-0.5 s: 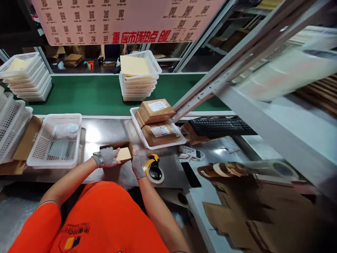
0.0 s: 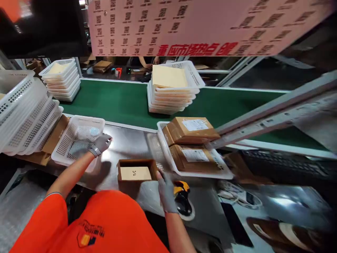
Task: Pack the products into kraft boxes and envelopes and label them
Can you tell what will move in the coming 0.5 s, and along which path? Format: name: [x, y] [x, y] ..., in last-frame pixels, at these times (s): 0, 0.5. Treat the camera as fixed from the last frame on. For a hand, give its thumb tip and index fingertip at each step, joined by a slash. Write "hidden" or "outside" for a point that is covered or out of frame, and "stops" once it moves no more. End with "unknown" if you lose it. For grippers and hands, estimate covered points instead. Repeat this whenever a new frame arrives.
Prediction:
right hand: [156, 169]/[152, 166] [158, 164]/[160, 163]

